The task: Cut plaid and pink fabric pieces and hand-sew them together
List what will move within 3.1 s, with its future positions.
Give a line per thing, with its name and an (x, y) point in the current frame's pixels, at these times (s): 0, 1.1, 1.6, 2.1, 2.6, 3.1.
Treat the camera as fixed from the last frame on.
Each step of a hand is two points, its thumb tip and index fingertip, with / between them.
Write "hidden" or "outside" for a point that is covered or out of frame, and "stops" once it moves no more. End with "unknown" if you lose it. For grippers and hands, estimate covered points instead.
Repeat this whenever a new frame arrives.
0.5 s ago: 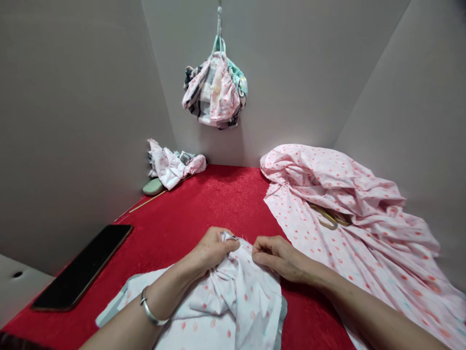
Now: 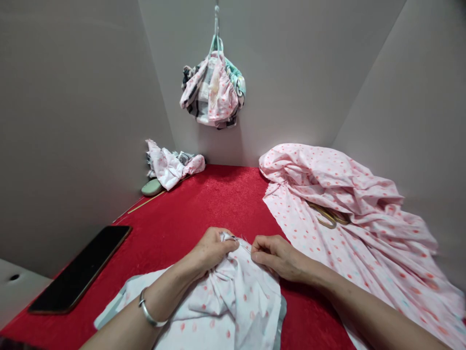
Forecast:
sewing needle with thread: hidden hidden hidden (246, 247) (246, 246) (260, 243)
left hand: (242, 243)/(237, 245) (242, 243)/(238, 242) (242, 243)/(240, 246) (250, 253)/(244, 254) (255, 254)/(243, 257) (254, 254)/(244, 260)
right hand: (254, 257)/(257, 262) (253, 253)/(255, 259) (252, 253)/(255, 258) (247, 248)/(253, 246) (251, 244)/(250, 254) (261, 218)/(265, 224)

